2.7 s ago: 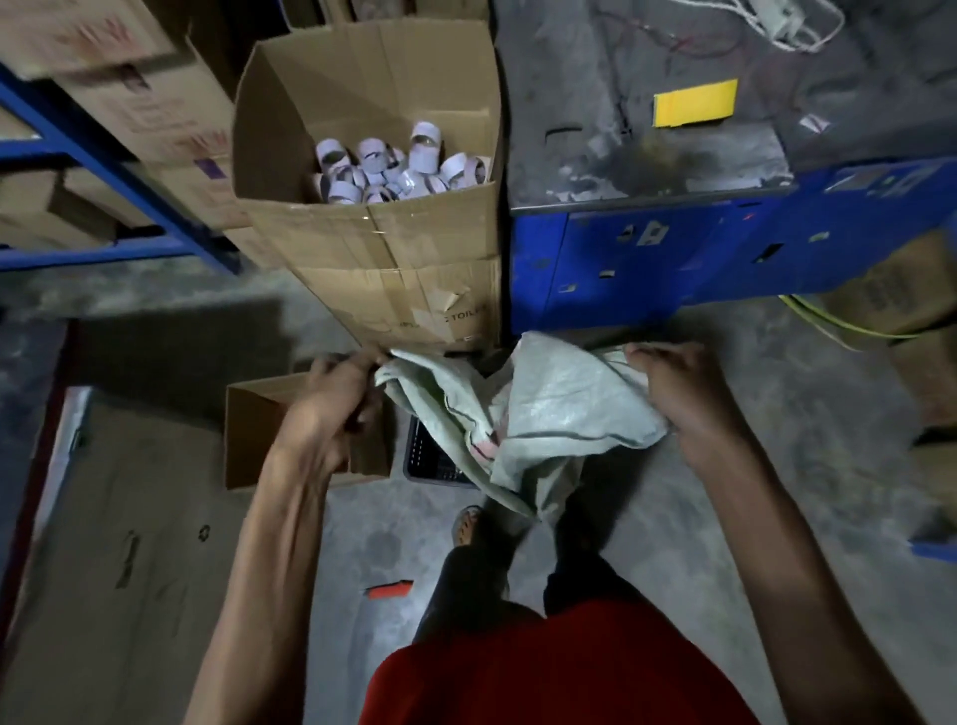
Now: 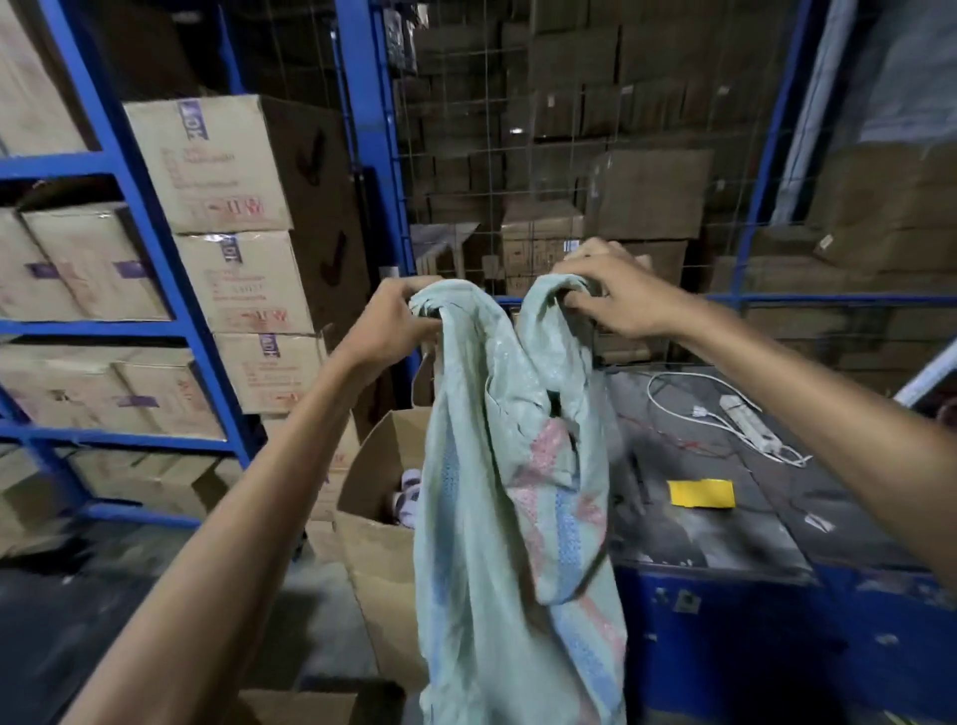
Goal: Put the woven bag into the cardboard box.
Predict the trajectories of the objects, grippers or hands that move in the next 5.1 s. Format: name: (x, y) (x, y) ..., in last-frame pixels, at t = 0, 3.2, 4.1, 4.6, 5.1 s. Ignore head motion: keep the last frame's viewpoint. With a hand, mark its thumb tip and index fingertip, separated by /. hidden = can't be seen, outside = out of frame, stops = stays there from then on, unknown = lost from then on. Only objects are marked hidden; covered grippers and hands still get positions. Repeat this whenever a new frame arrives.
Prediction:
pale green woven bag: (516, 501) (531, 496) (537, 494) (541, 493) (487, 497)
right hand: (561, 298)/(546, 290) (555, 475)/(555, 398) unknown

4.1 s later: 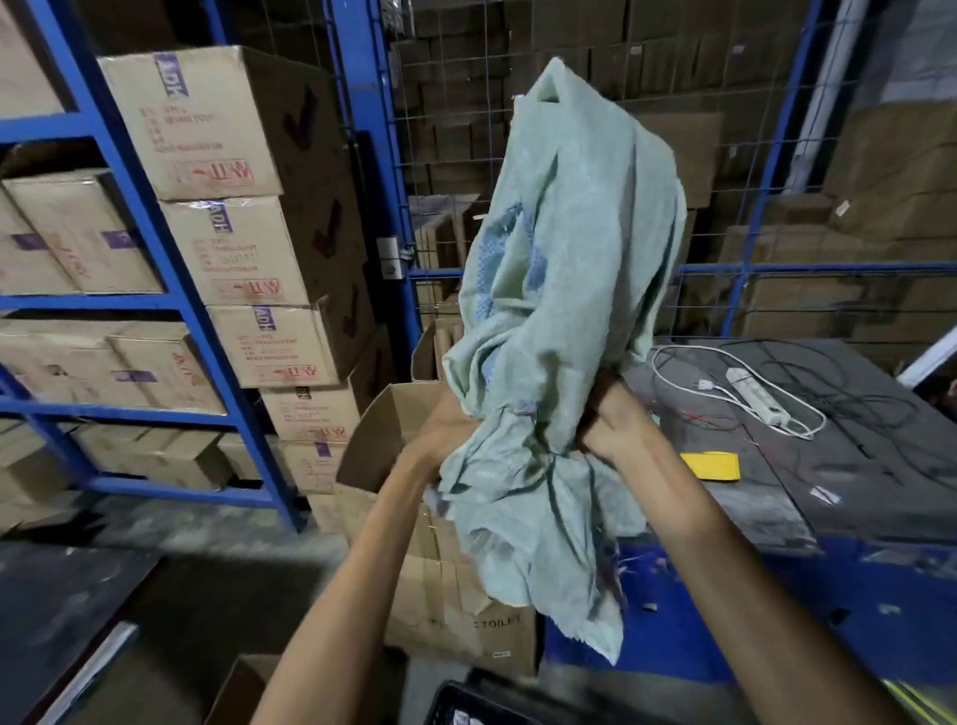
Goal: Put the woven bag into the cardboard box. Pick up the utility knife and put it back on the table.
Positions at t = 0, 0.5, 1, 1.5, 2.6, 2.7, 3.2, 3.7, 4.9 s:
pale green woven bag: (529, 463) (530, 460) (469, 468) (381, 585) outside outside outside outside hidden

